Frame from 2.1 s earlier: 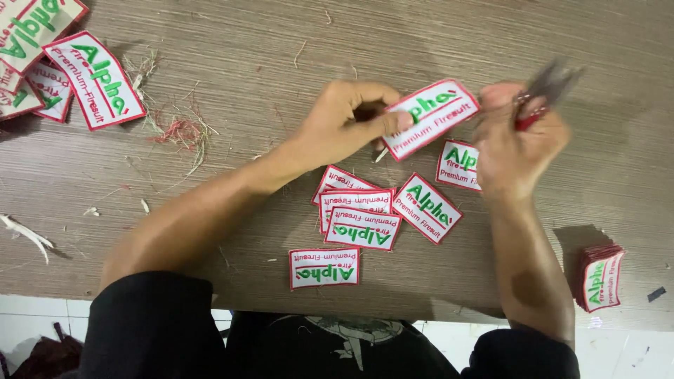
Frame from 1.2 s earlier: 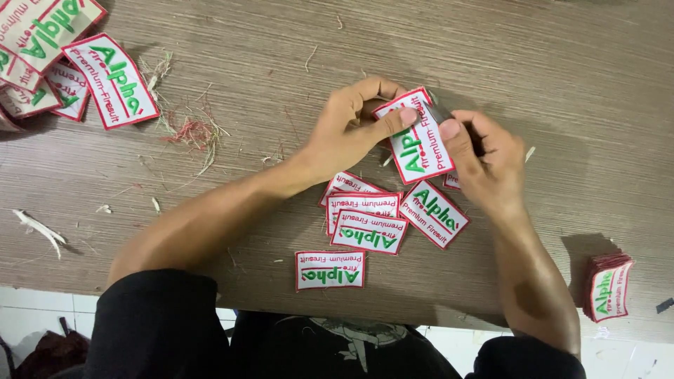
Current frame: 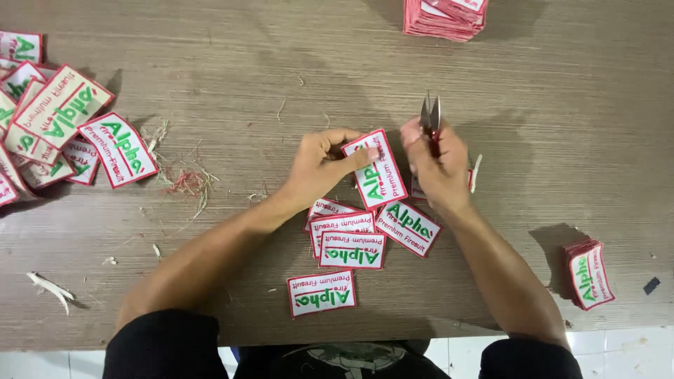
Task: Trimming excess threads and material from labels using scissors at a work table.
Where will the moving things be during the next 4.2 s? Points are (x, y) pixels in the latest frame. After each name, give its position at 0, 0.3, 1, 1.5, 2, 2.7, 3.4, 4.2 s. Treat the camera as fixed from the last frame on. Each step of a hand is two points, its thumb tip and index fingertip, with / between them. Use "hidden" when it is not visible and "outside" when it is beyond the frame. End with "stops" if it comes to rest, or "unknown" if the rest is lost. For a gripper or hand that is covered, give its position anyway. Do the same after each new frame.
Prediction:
red-handled thread snips: (432, 124) (427, 126) (429, 137) (424, 140) (424, 150) (424, 164) (412, 164) (469, 118)
red-edged Alpha label: (375, 168) (357, 154) (381, 168) (351, 161) (353, 168) (356, 171) (358, 177) (408, 130)
left hand: (376, 153)/(374, 141) (356, 131)/(356, 128) (385, 156)/(385, 135) (347, 145)/(356, 143) (353, 147)/(360, 143) (357, 152)/(363, 145) (363, 161)/(367, 149) (323, 110)/(334, 101)
right hand: (404, 129)/(401, 132) (403, 129)/(399, 136) (397, 136)/(401, 129) (432, 130)/(415, 149) (397, 157)/(400, 177) (393, 159)/(399, 176) (386, 158)/(390, 172) (444, 111)/(433, 136)

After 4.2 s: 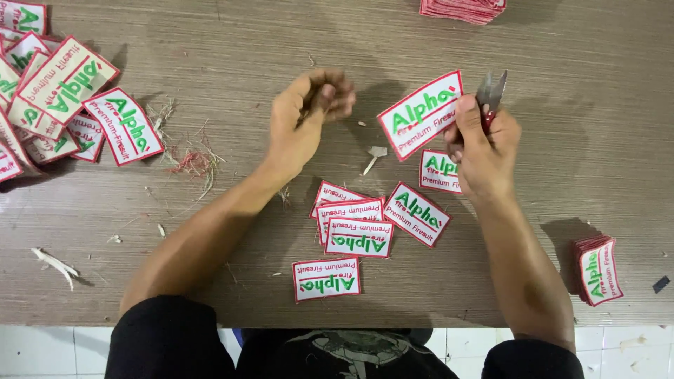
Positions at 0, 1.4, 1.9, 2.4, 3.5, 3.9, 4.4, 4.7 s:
red-handled thread snips: (489, 103) (418, 135) (420, 123) (410, 132) (427, 138) (453, 125) (431, 130) (416, 128)
red-edged Alpha label: (423, 115) (386, 136) (373, 118) (378, 132) (382, 136) (402, 124) (396, 107) (389, 99)
left hand: (337, 90)/(348, 82) (381, 138)/(388, 120) (373, 134)/(374, 114) (373, 136)/(379, 124) (381, 145)/(381, 131) (358, 124)/(375, 106) (374, 136)/(378, 114) (370, 132)/(370, 103)
right hand: (462, 96)/(449, 122) (399, 132)/(415, 130) (406, 131)/(427, 109) (395, 136)/(418, 119) (406, 136)/(410, 137) (424, 120)/(433, 139) (423, 132)/(433, 121) (403, 129)/(422, 121)

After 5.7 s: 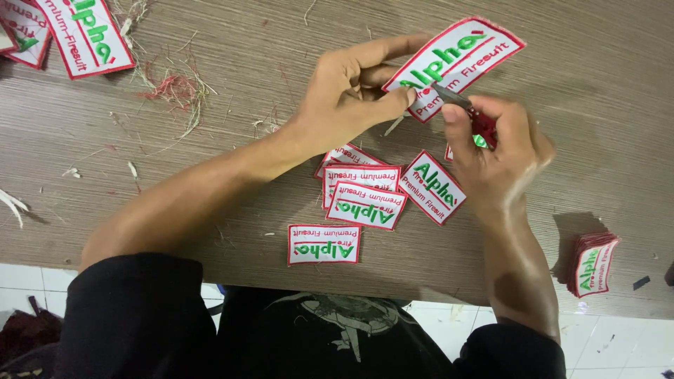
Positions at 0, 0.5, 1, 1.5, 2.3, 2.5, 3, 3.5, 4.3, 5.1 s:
red-handled thread snips: (467, 111) (466, 112) (465, 112) (471, 102) (468, 110) (463, 110) (525, 101) (486, 120) (540, 82) (528, 81)
red-edged Alpha label: (453, 66) (452, 63) (456, 59) (450, 59) (451, 59) (455, 63) (460, 87) (436, 107) (450, 94) (465, 69)
left hand: (412, 97)/(430, 42) (412, 92)/(421, 34) (414, 89)/(420, 33) (412, 90)/(416, 31) (416, 93)/(419, 36) (418, 93)/(421, 37) (424, 111)/(431, 57) (420, 120)/(415, 131) (432, 144)/(422, 133) (420, 108)/(419, 103)
right hand: (452, 109)/(474, 107) (448, 108)/(468, 107) (444, 108)/(464, 104) (453, 100)/(479, 93) (451, 103)/(466, 106) (445, 106)/(462, 102) (488, 86)/(494, 123) (445, 103)/(471, 78) (493, 79)/(495, 82) (501, 65)/(496, 88)

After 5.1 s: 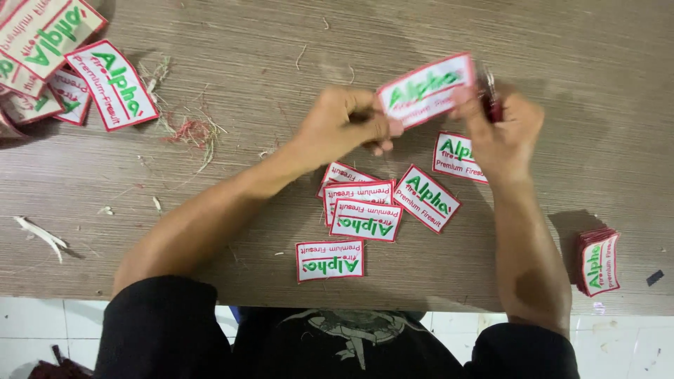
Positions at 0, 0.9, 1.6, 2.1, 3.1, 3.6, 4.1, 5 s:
red-handled thread snips: (490, 95) (512, 130) (459, 138) (464, 130) (444, 162) (523, 120) (566, 81) (432, 148)
red-edged Alpha label: (427, 91) (464, 49) stops
red-edged Alpha label: (461, 157) (470, 154) (421, 144) (421, 126) (438, 79) stops
red-edged Alpha label: (427, 198) (427, 198) (427, 198) (427, 198) (427, 180) (434, 147) (490, 79) (475, 78)
red-edged Alpha label: (365, 220) (365, 220) (365, 220) (365, 220) (365, 220) (365, 220) (365, 220) (376, 150)
left hand: (397, 127)/(396, 123) (365, 86)/(379, 54) (407, 124)/(406, 127) (414, 173)/(414, 151) (395, 107)/(400, 106) (403, 130)/(405, 131) (377, 75)/(388, 74) (383, 93)/(392, 107)
right hand: (464, 85)/(464, 104) (476, 138)/(477, 129) (427, 143)/(441, 147) (431, 126)/(453, 138) (427, 173)/(441, 169) (480, 111)/(488, 130) (537, 59)/(551, 84) (405, 148)/(409, 149)

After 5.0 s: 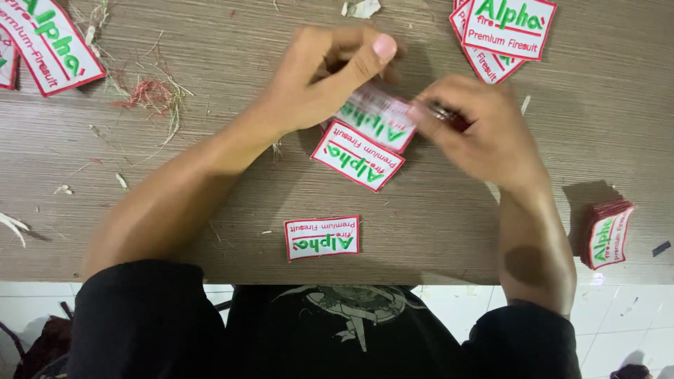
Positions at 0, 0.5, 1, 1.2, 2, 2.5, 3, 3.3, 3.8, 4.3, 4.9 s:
red-handled thread snips: (444, 115) (481, 75) (506, 69) (498, 79) (475, 87) (478, 72) (481, 78) (474, 79) (467, 84) (456, 107) (496, 109)
red-edged Alpha label: (377, 116) (397, 84) (410, 87) (402, 111) (405, 108) (413, 109) (411, 100) (399, 82) (395, 88) (401, 112) (404, 109)
left hand: (388, 44)/(399, 63) (387, 52)/(401, 24) (399, 81)/(405, 69) (404, 98)/(420, 88) (401, 93)/(413, 84) (404, 98)/(416, 90) (405, 88)/(413, 85) (399, 77)/(410, 63) (400, 84)/(422, 71) (405, 104)/(425, 90) (401, 98)/(415, 92)
right hand: (411, 115)/(416, 115) (447, 69)/(456, 90) (449, 92)/(467, 46) (443, 89)/(456, 56) (454, 86)/(458, 75) (472, 76)/(466, 79) (451, 80)/(460, 73) (464, 84)/(484, 71) (440, 84)/(477, 79) (441, 78)/(444, 65) (472, 85)/(465, 97)

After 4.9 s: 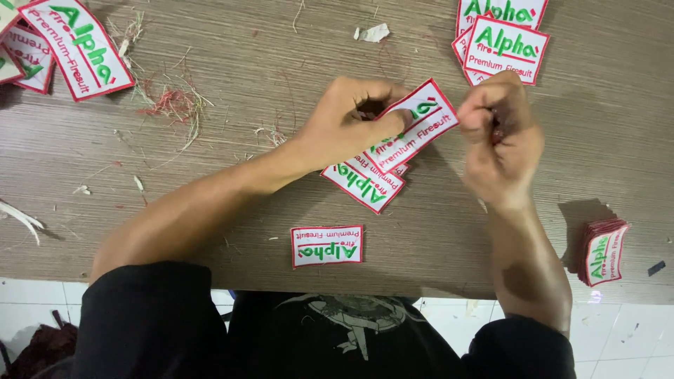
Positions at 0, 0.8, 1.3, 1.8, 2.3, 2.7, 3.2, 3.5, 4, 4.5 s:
red-handled thread snips: (495, 128) (499, 111) (473, 110) (473, 112) (492, 109) (505, 95) (469, 114) stops
red-edged Alpha label: (411, 126) (410, 121) (404, 116) (404, 117) (416, 133) (423, 116) (412, 118) (398, 129) stops
left hand: (408, 116)/(420, 111) (413, 113)/(425, 105) (410, 104)/(424, 98) (411, 106)/(427, 100) (416, 120)/(434, 109) (417, 113)/(417, 92) (412, 102)/(420, 85) (404, 116)/(383, 128) (401, 118)/(410, 120) (401, 113)/(403, 119)
right hand: (474, 107)/(466, 118) (487, 98)/(491, 93) (446, 112)/(488, 108) (443, 115)/(485, 110) (434, 121)/(470, 87) (459, 96)/(461, 91) (448, 109)/(475, 95) (472, 110)/(467, 117) (444, 117)/(451, 118) (445, 110)/(452, 120)

